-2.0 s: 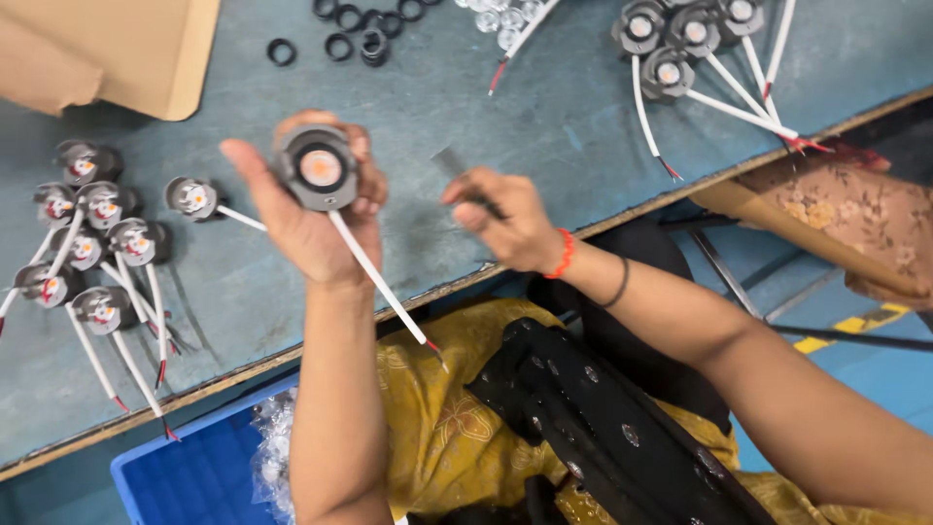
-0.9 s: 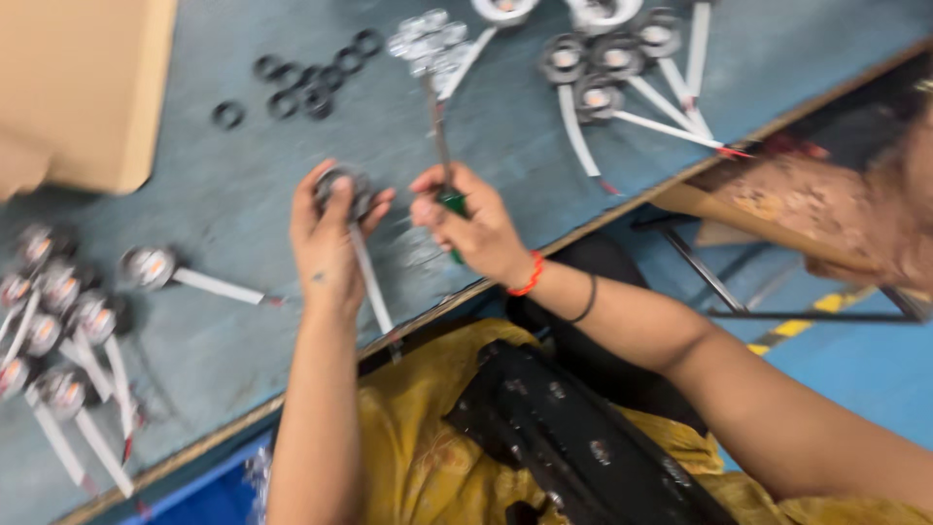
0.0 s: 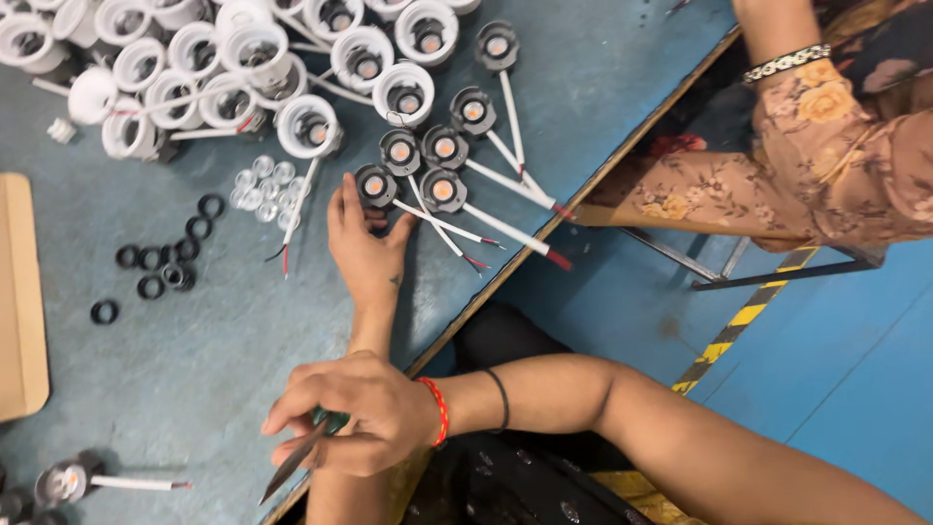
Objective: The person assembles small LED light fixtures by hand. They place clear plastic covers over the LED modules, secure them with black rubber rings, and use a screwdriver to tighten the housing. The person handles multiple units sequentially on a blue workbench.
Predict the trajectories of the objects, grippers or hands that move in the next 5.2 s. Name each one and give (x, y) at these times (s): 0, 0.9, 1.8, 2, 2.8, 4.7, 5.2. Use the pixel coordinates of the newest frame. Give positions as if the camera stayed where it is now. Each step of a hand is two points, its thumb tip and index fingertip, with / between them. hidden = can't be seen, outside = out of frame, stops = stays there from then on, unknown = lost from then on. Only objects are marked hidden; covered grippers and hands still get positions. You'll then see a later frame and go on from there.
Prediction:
grey LED module with white cable: (375, 185) (360, 165) stops
green-handled screwdriver: (308, 445) (322, 320) (294, 306) stops
left hand: (416, 214)/(349, 171) (276, 377)/(259, 354) (291, 277)/(221, 217) (351, 171)/(288, 92) (100, 244)/(13, 216) unknown
right hand: (299, 447)/(281, 420) (334, 330)/(319, 308) (419, 105)/(410, 2) (415, 119)/outside (459, 357)/(409, 296) (343, 360)/(345, 348) (312, 314)/(282, 275)

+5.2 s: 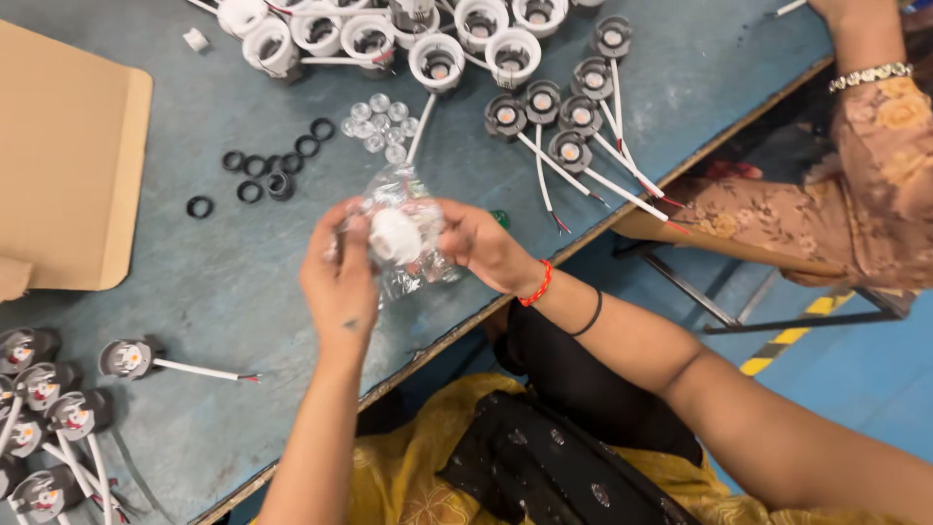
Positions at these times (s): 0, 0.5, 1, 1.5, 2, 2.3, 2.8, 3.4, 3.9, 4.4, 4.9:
white reflector in clear plastic bag: (397, 236) (430, 240) (388, 205) (387, 224) (409, 231) (299, 268) hidden hidden hidden hidden hidden
grey LED module with white cable: (128, 357) (128, 357) (128, 357) (128, 357) (128, 357) (128, 357) (128, 357) (128, 357) (128, 357) (170, 350) (216, 342)
bunch of grey LED modules with cables: (38, 416) (38, 416) (38, 416) (38, 416) (38, 416) (38, 416) (38, 416) (38, 416) outside (130, 366) (154, 351)
left hand: (354, 226)/(357, 211) (388, 244)/(391, 233) (348, 241)/(352, 229) (360, 257)/(362, 253) (379, 263)/(377, 262) (289, 320)/(283, 321) (210, 513)/outside (50, 466)/outside outside (133, 378)/(75, 371) (159, 356)/(109, 346)
right hand: (457, 239)/(412, 209) (459, 234)/(450, 222) (533, 100)/(504, 64) (428, 227)/(416, 163) (442, 224)/(433, 204) (430, 229)/(416, 216) (408, 250)/(394, 242) (347, 308)/(337, 288) outside (134, 383)/(111, 327) (205, 356)/(175, 303)

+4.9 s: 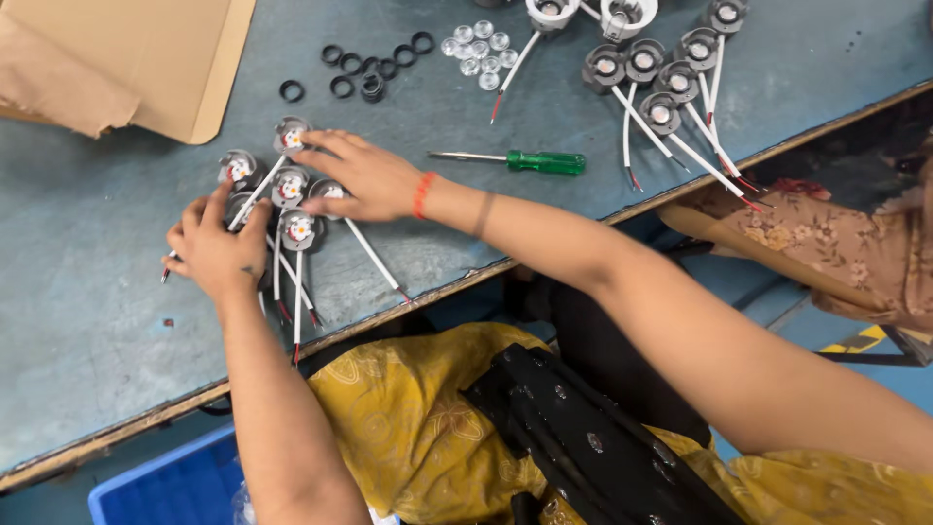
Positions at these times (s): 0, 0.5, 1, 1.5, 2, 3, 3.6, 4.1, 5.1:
grey LED module with white cable: (329, 197) (340, 199) (340, 199) (414, 202) (426, 194) (429, 194) (433, 193) (444, 190) (431, 179)
clear plastic lens: hidden hidden hidden (494, 87) (489, 87) (429, 192) (432, 190) (446, 188) (432, 178)
left hand: (267, 207)/(229, 187) (262, 203)/(219, 190) (313, 194)/(273, 165) (436, 217)/(403, 180) (447, 220)/(423, 167) (442, 223)/(426, 169) (443, 224)/(426, 167) (459, 220)/(439, 162) (444, 210)/(426, 154)
right hand: (311, 213)/(297, 160) (480, 206)/(472, 179) (513, 103)/(520, 91) (517, 28)/(520, 16) (488, 109)/(492, 99) (448, 199)/(440, 192) (458, 179)/(439, 178) (454, 60)/(469, 49) (503, 176)/(489, 161)

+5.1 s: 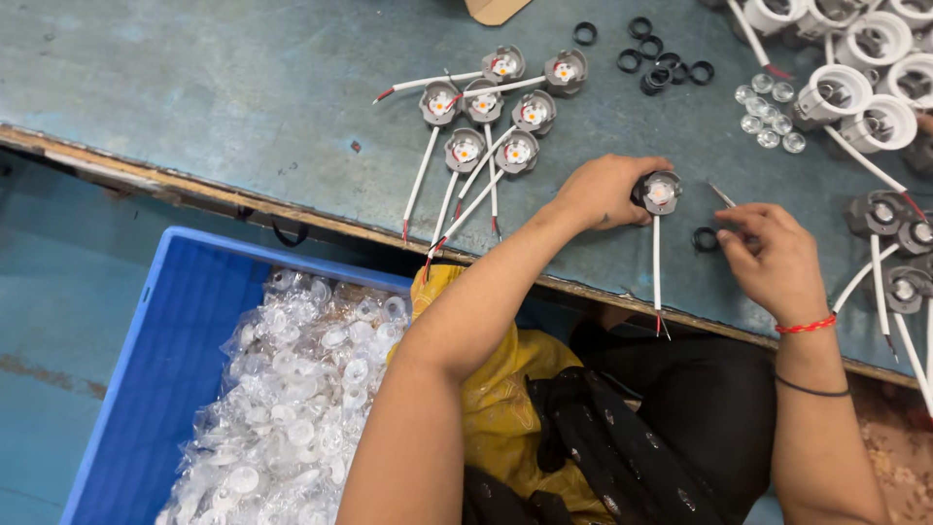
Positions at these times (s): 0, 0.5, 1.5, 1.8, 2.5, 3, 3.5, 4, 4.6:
grey LED module with white cable: (659, 191) (665, 190) (663, 204) (665, 204) (661, 205) (661, 206) (662, 208) stops
clear plastic lens: (660, 191) (669, 191) (667, 203) (669, 203) (665, 204) (665, 206) stops
black rubber ring: (706, 239) (719, 239) (717, 242) (716, 240) (702, 253) (706, 256) (712, 259) (708, 250) (717, 239)
left hand: (641, 222)/(667, 167) (650, 222)/(676, 163) (649, 234)/(674, 178) (648, 235)/(675, 179) (645, 235)/(672, 179) (645, 236)/(670, 180) (649, 235)/(667, 188) (653, 236)/(663, 190) (653, 237)/(651, 199)
right hand: (723, 235)/(720, 214) (711, 249)/(724, 220) (713, 243)/(729, 223) (711, 243)/(722, 228) (700, 264)/(708, 242) (698, 268)/(707, 258) (702, 267)/(709, 251) (705, 262)/(724, 230) (718, 252)/(729, 230)

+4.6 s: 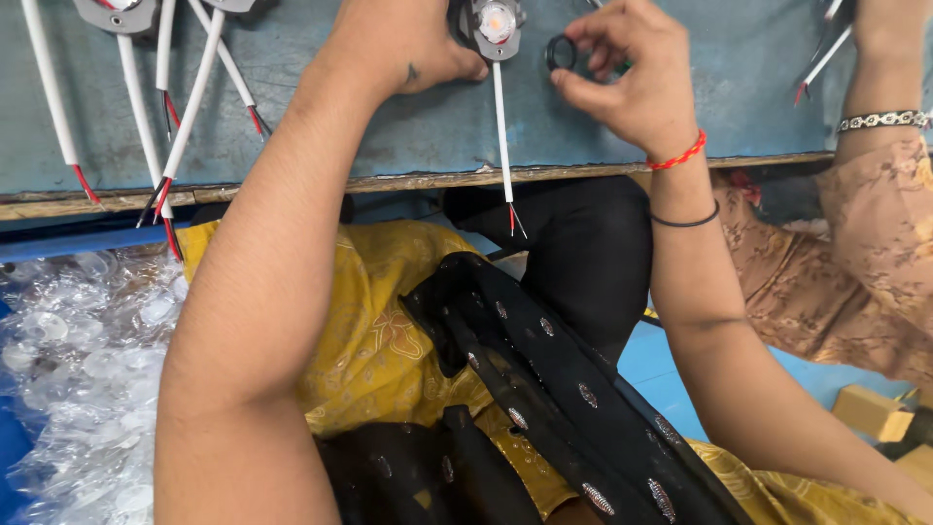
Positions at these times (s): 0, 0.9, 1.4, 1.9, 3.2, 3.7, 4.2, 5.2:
black rubber ring: (561, 54) (498, 20) (499, 21) hidden (494, 24) (492, 18) stops
left hand: (484, 71)/(468, 7) (477, 73)/(464, 5) (474, 72)/outside (474, 68)/outside stops
right hand: (564, 74)/(574, 37) (512, 45)/(516, 6) (512, 34)/(505, 2) unknown

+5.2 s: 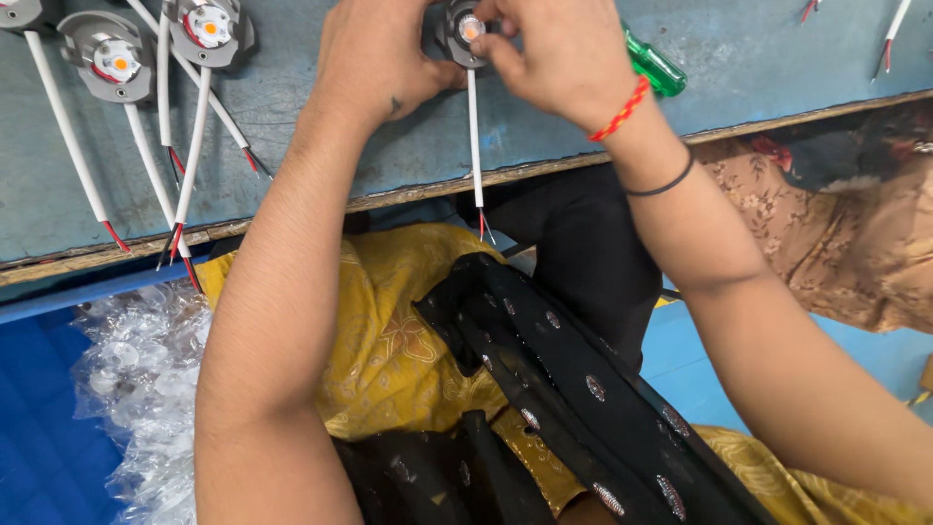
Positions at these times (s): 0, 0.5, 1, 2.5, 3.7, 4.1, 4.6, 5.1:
green-handled screwdriver: (641, 58) (585, 11) outside (477, 23) outside outside outside (485, 4)
grey LED module with white cable: (468, 31) outside outside outside outside outside outside outside
clear plastic lens: (471, 28) outside hidden outside hidden hidden hidden outside
black rubber ring: (469, 28) outside hidden outside hidden hidden hidden outside
left hand: (465, 79)/outside (422, 13)/outside outside outside outside outside outside outside
right hand: (489, 48)/(492, 25) (549, 43)/outside outside (453, 52)/(463, 56) (461, 28)/(467, 16) (462, 30)/(464, 18) (457, 34)/(456, 27) (466, 28)/(474, 15)

